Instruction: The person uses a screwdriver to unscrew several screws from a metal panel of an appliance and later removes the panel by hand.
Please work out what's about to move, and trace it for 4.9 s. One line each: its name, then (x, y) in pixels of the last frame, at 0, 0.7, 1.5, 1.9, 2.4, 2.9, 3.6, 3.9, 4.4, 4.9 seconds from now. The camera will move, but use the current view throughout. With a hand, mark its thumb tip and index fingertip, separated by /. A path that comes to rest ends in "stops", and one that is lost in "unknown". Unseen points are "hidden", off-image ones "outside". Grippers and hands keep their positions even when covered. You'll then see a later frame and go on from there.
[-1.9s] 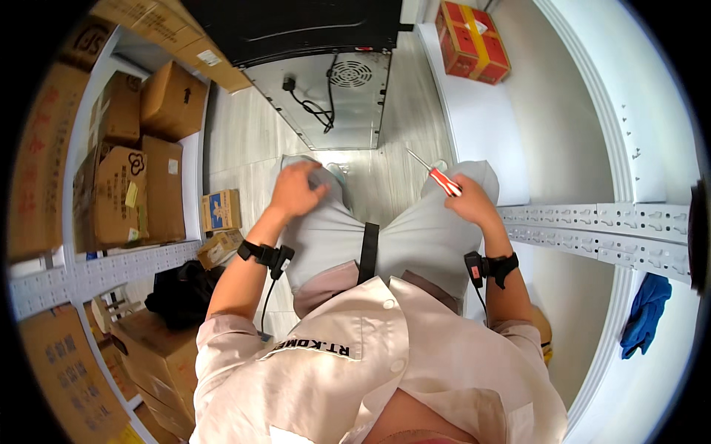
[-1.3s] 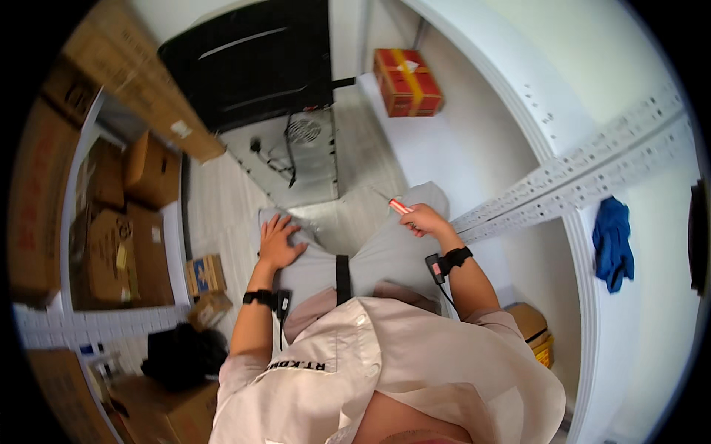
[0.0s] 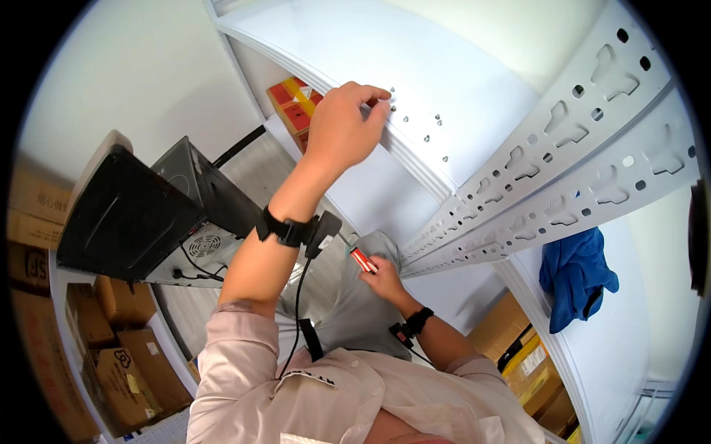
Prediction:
red and white handled screwdriver: (360, 258) (368, 264) (327, 264) (270, 292) (265, 278) (274, 286) (276, 278) (269, 268) stops
small silver screw: (427, 139) (341, 189) (250, 251) (211, 284) (229, 255) (243, 262) (257, 251) (250, 241) stops
left hand: (383, 105)/(383, 94) (425, 141)/(423, 140) (237, 254)/(242, 249) (192, 291)/(203, 285) (217, 259)/(227, 259) (234, 261)/(242, 262) (250, 250)/(257, 252) (244, 242)/(251, 242) (251, 243)/(254, 241) (255, 247)/(251, 240)
right hand: (361, 274)/(367, 269) (362, 273)/(368, 270) (324, 281)/(331, 276) (271, 308)/(272, 291) (270, 289)/(276, 285) (277, 293)/(281, 293) (280, 278)/(281, 285) (271, 275)/(272, 277) (267, 276)/(268, 277) (266, 272)/(266, 276)

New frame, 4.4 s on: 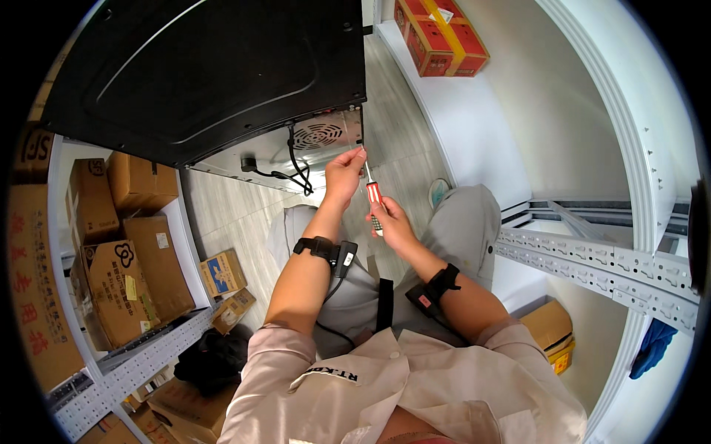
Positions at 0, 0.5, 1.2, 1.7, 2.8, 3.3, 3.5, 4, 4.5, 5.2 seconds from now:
left hand: (364, 152)/(364, 150) (366, 158)/(359, 147) (362, 158)/(371, 158) (367, 156)/(367, 161) (369, 160)/(377, 162) (367, 159)/(373, 160) (368, 158)/(377, 161) (370, 159)/(378, 162) (371, 160)/(378, 163) (377, 162)/(378, 163)
right hand: (374, 201)/(369, 202) (376, 196)/(368, 200) (376, 193)/(364, 196) (365, 214)/(380, 199) (390, 201)/(379, 202) (380, 208)/(379, 202) (392, 203)/(375, 202) (376, 211)/(387, 199) (390, 201)/(383, 199) (391, 202)/(386, 201)

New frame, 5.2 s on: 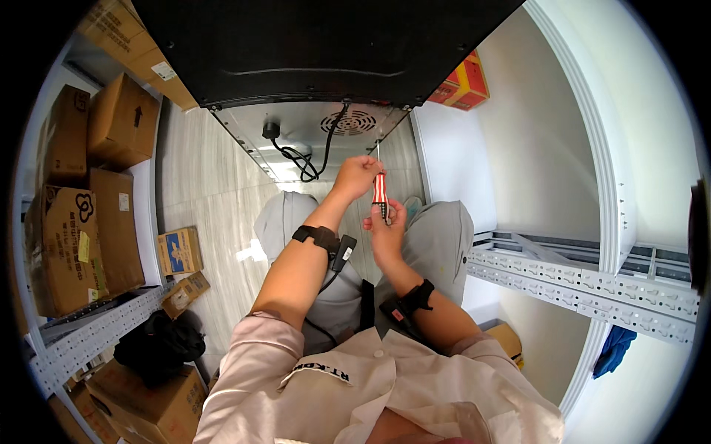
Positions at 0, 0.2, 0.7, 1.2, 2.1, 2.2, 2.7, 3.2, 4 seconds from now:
red and white handled screwdriver: (379, 185) (379, 186) (376, 188) (375, 192) (543, 263) (551, 270) (561, 283) (561, 288) (565, 281)
left hand: (381, 165)/(379, 166) (382, 166)/(377, 164) (385, 173)/(377, 162) (381, 175)/(372, 164) (571, 225)/(567, 215) (590, 233)/(586, 223) (622, 237)/(622, 228) (623, 223)/(623, 220) (629, 229)/(629, 229)
right hand: (390, 204)/(383, 203) (390, 205)/(378, 205) (385, 199)/(378, 200) (371, 206)/(372, 202) (531, 268)/(538, 260) (539, 277)/(544, 268) (552, 287)/(556, 278) (553, 291)/(557, 285) (556, 285)/(558, 279)

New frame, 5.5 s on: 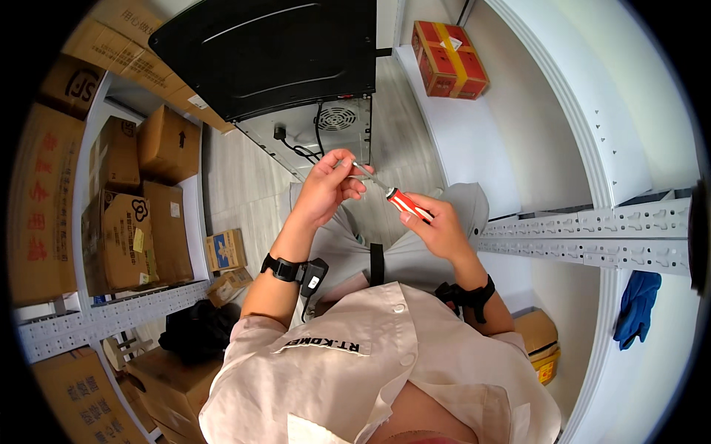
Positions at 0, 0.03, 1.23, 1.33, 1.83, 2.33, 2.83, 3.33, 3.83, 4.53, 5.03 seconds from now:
red and white handled screwdriver: (399, 200) (399, 200) (388, 189) (383, 183) (373, 175) (370, 171) (369, 170) (366, 168) (363, 166) (368, 165) (384, 167)
small silver screw: (353, 162) (354, 162) (371, 150) (371, 148) (368, 140) (361, 138) (362, 135) (367, 130) hidden hidden hidden
left hand: (347, 156)/(352, 159) (347, 157)/(352, 160) (366, 149)/(373, 150) (366, 145)/(372, 147) (364, 140)/(368, 141) (358, 139)/(362, 139) (358, 137)/(364, 139) (361, 146)/(370, 148) (360, 142)/(363, 149) (366, 143)/(371, 148) (380, 147)/(385, 149)
right hand: (403, 215)/(400, 202) (404, 215)/(400, 203) (390, 199)/(387, 196) (383, 191)/(380, 189) (371, 185)/(368, 179) (368, 183)/(368, 171) (368, 182)/(368, 172) (377, 175)/(368, 178) (372, 180)/(370, 181) (383, 180)/(376, 180) (389, 179)/(392, 179)

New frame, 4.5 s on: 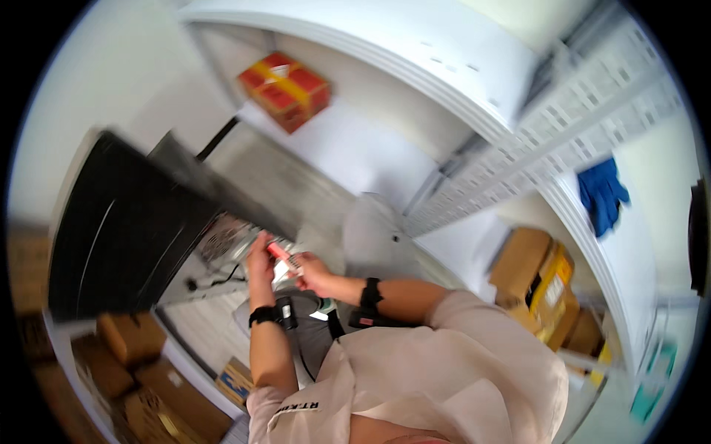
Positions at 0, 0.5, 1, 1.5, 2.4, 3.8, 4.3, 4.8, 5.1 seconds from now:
red and white handled screwdriver: (277, 251) (291, 242) (292, 238) (293, 242) (284, 247) (284, 245) (290, 253) (267, 205) (245, 190)
left hand: (261, 233)/(269, 234) (275, 228)/(280, 225) (277, 221)/(282, 220) (279, 229)/(283, 229) (271, 237)/(277, 233) (275, 251)/(280, 246) (214, 290)/(222, 289) (140, 308)/(144, 289) (143, 302)/(146, 281)
right hand: (296, 256)/(292, 259) (300, 250)/(303, 246) (305, 238)/(299, 247) (304, 246)/(298, 254) (296, 251)/(295, 255) (296, 245)/(287, 251) (296, 259)/(298, 261) (263, 226)/(257, 216) (244, 212)/(237, 208)

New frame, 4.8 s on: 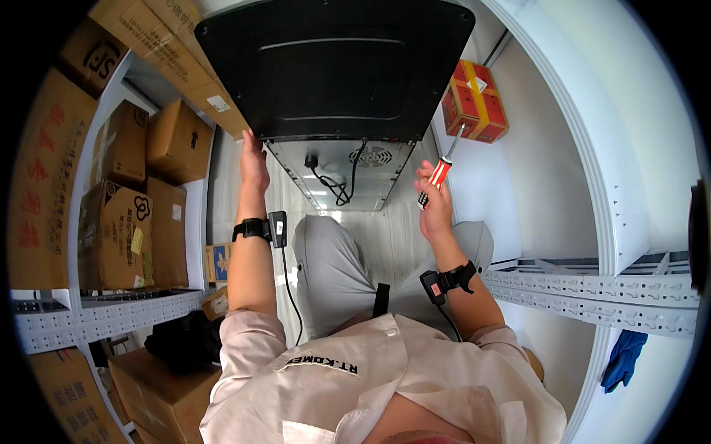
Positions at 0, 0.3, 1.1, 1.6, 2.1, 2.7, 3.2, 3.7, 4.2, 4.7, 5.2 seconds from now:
red and white handled screwdriver: (441, 171) (440, 146) (473, 135) (481, 152) (483, 162) (485, 192) (488, 200) (483, 201) (483, 206) (484, 216) (525, 259)
black appliance with metal back panel: (336, 100) (335, 92) (386, 112) (391, 114) (395, 108) (397, 112) (395, 115) (390, 117) (388, 120) (410, 110) (410, 110)
left hand: (241, 132)/(255, 123) (252, 130)/(268, 119) (301, 165)/(310, 154) unknown
right hand: (424, 181)/(423, 169) (424, 158)/(420, 149) (456, 142)/(457, 138) (468, 157)/(473, 141) (470, 167)/(475, 152) (472, 200)/(467, 198) (473, 207)/(470, 205) (469, 209)/(465, 207) (467, 215)/(463, 212) (470, 227)/(466, 224) (511, 265)/(512, 260)

